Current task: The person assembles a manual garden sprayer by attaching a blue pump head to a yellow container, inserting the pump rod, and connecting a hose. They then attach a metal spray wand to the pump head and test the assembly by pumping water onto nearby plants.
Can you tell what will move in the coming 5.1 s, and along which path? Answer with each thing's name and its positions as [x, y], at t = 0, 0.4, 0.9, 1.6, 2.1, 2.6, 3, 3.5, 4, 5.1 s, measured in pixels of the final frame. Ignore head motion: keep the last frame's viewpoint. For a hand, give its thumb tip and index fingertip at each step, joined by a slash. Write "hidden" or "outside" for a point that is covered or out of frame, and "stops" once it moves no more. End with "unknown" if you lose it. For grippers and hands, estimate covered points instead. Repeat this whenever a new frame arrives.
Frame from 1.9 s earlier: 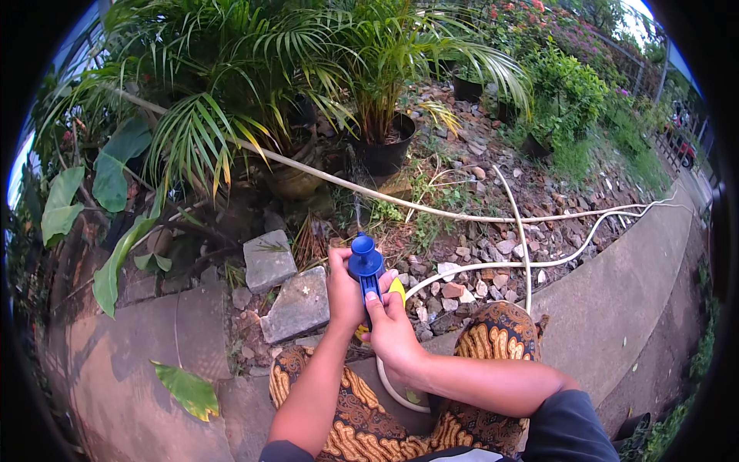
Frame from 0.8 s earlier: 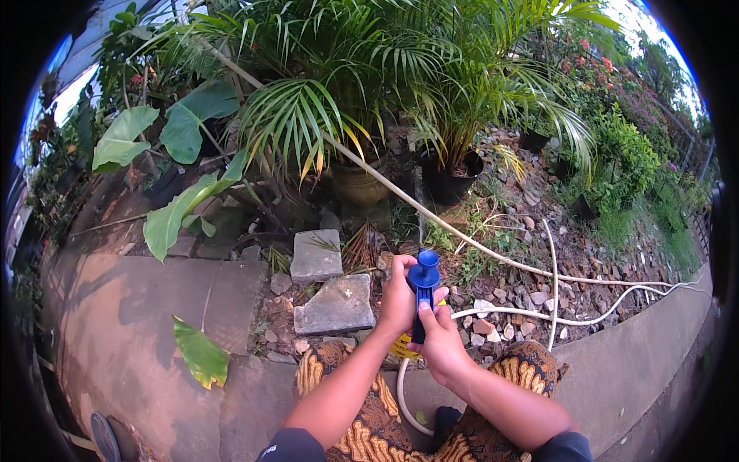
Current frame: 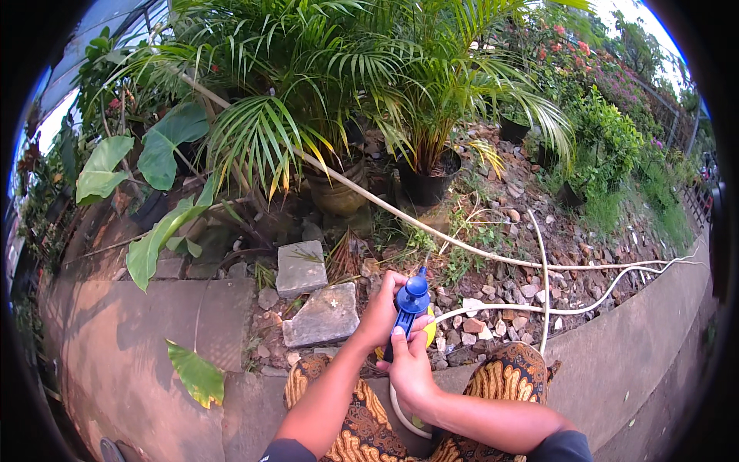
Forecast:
blue sprayer pump head: [412, 300] [404, 296] [408, 299] [407, 296] [405, 296] [400, 295] [393, 294] [393, 297] [384, 290] [380, 290]
yellow sprayer bottle: [426, 327] [423, 319] [427, 323] [426, 321] [423, 321] [422, 317] [417, 316] [420, 323] [417, 321] [414, 312]
left hand: [409, 287]/[408, 289] [420, 305]/[400, 284] [430, 312]/[405, 289] [428, 309]/[401, 287] [424, 310]/[399, 287] [425, 307]/[396, 282] [419, 305]/[389, 282] [420, 309]/[391, 282] [416, 302]/[384, 279] [406, 292]/[375, 278]
right hand: [397, 328]/[397, 334] [397, 322]/[395, 330] [400, 326]/[400, 335] [399, 324]/[398, 330] [397, 325]/[395, 330] [389, 325]/[390, 333] [381, 326]/[384, 335] [378, 324]/[384, 334] [374, 325]/[381, 335] [382, 322]/[388, 328]

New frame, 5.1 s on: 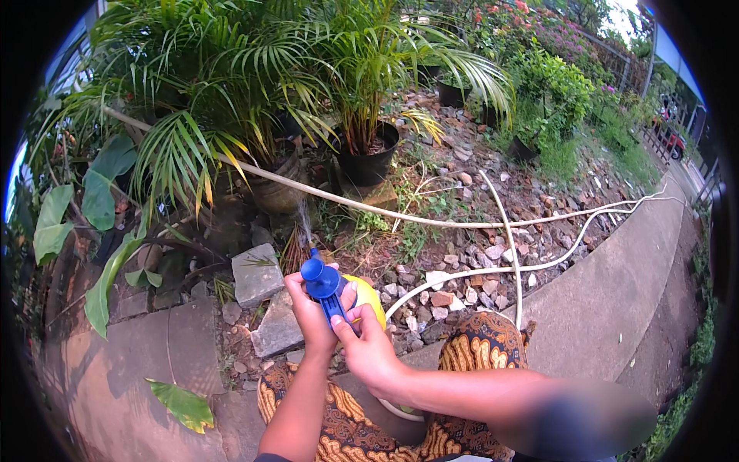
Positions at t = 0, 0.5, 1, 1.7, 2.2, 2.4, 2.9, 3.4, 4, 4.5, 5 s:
blue sprayer pump head: [324, 285] [322, 284] [320, 287] [339, 285] [329, 285] [327, 286] [323, 286] [349, 290] [324, 288] [356, 291] [339, 283]
yellow sprayer bottle: [365, 301] [364, 301] [362, 305] [372, 310] [373, 306] [368, 302] [362, 298] [382, 316] [372, 310] [383, 318] [382, 322]
left hand: [353, 283]/[317, 274] [354, 284]/[316, 272] [342, 283]/[307, 273] [371, 292]/[336, 274] [360, 282]/[321, 271] [359, 282]/[320, 270] [356, 283]/[315, 272] [377, 297]/[347, 278] [352, 281]/[315, 274] [379, 300]/[354, 278] [368, 289]/[333, 261]

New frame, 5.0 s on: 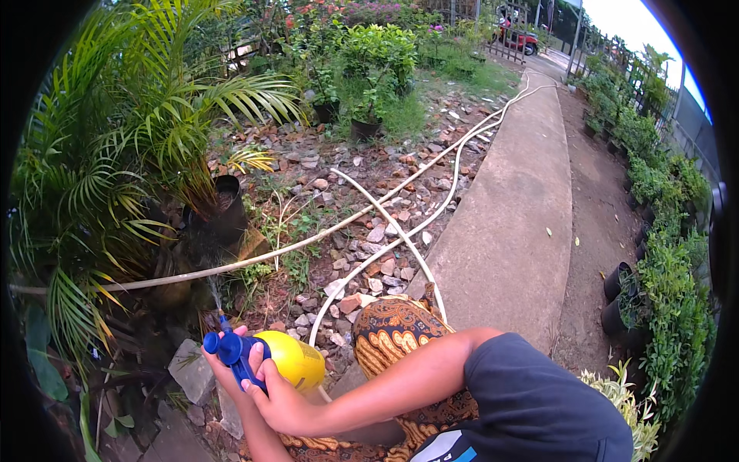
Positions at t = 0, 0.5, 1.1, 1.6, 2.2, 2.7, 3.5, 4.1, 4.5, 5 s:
blue sprayer pump head: [234, 350] [229, 345] [227, 346] [222, 346] [217, 349] [223, 346] [221, 347] [240, 342] [238, 346] [216, 353]
yellow sprayer bottle: [290, 363] [278, 349] [258, 344] [252, 345] [244, 345] [252, 350] [248, 345] [277, 349] [274, 350] [243, 346]
left hand: [258, 342]/[221, 333] [250, 330]/[219, 337] [247, 332]/[216, 340] [243, 331]/[209, 340] [239, 334]/[206, 344] [242, 334]/[210, 344] [244, 336]/[212, 344] [263, 335]/[231, 337] [256, 337]/[228, 340] [237, 338]/[202, 346]
right hand: [245, 383]/[260, 377] [253, 368]/[261, 368] [252, 368]/[260, 368] [250, 367]/[255, 369] [246, 370]/[251, 371] [250, 368]/[253, 368] [247, 372]/[252, 372] [258, 369]/[265, 371] [255, 371]/[264, 374] [245, 376]/[251, 375]

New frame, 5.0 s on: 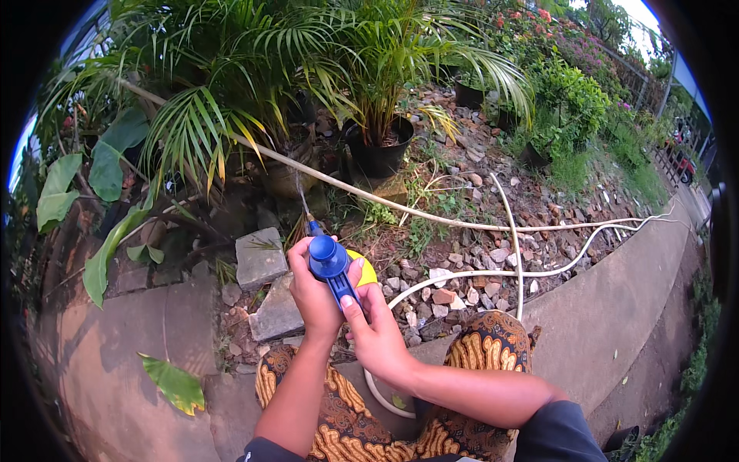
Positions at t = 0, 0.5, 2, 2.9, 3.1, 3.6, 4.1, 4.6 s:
yellow sprayer bottle: [361, 271] [369, 280] [365, 280] [343, 339] [360, 278] [356, 276] [355, 286] [358, 289]
left hand: [360, 261]/[318, 246] [364, 265]/[326, 245] [362, 266]/[322, 234] [356, 270]/[323, 240] [357, 268]/[317, 236] [353, 268]/[313, 236] [353, 273]/[316, 243] [354, 277]/[319, 245]

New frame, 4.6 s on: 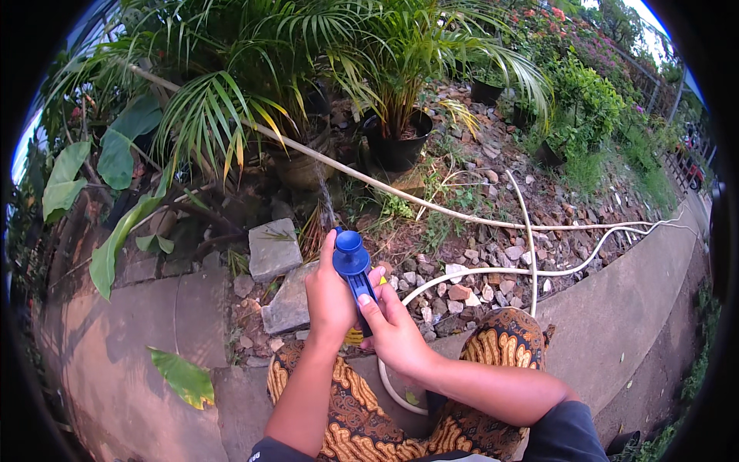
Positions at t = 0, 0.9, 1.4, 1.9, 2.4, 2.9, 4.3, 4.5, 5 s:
blue sprayer pump head: [351, 260] [389, 271] [364, 257] [369, 257] [349, 277] [396, 306] [441, 277] [447, 285] [450, 284]
yellow sprayer bottle: [381, 283] [410, 302] [398, 282] [403, 290] [408, 314] [426, 349] [451, 312] [452, 311] [461, 311]
left hand: [377, 271]/[342, 237] [411, 289]/[389, 240] [397, 265]/[355, 231] [396, 271]/[370, 235] [376, 288]/[359, 223] [418, 310]/[400, 267] [461, 274]/[444, 248] [464, 291]/[456, 259] [467, 287]/[457, 258]
right hand: [362, 298]/[357, 298] [378, 306]/[378, 307] [376, 293]/[376, 301] [366, 290]/[369, 301] [444, 303]/[405, 258] [444, 356]/[413, 317] [425, 342]/[471, 313] [443, 334]/[487, 302] [441, 334]/[488, 303]

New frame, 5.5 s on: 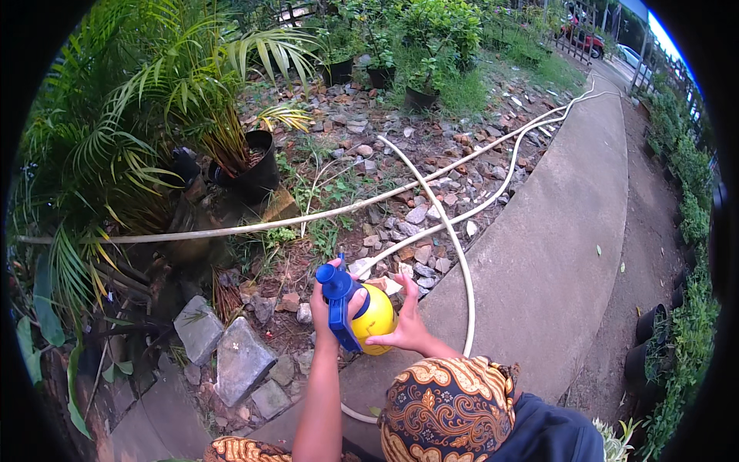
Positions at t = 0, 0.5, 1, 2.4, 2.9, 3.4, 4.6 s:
blue sprayer pump head: [341, 295] [323, 289] [215, 282] [182, 327] [187, 327] [180, 332] [166, 345]
yellow sprayer bottle: [371, 320] [360, 310] [359, 309] [321, 345] stops
left hand: [362, 289]/[337, 264] [337, 275]/[308, 254] [189, 261]/[199, 255] [158, 314]/[171, 296] [165, 310]/[166, 309] [157, 319]/[151, 319] [149, 333]/[148, 334]
right hand: [367, 343]/[393, 283] [355, 330]/[382, 284] [355, 320]/[371, 277] [213, 331]/[230, 354] [225, 338]/[244, 324] [221, 341]/[240, 327] [204, 338]/[230, 329]

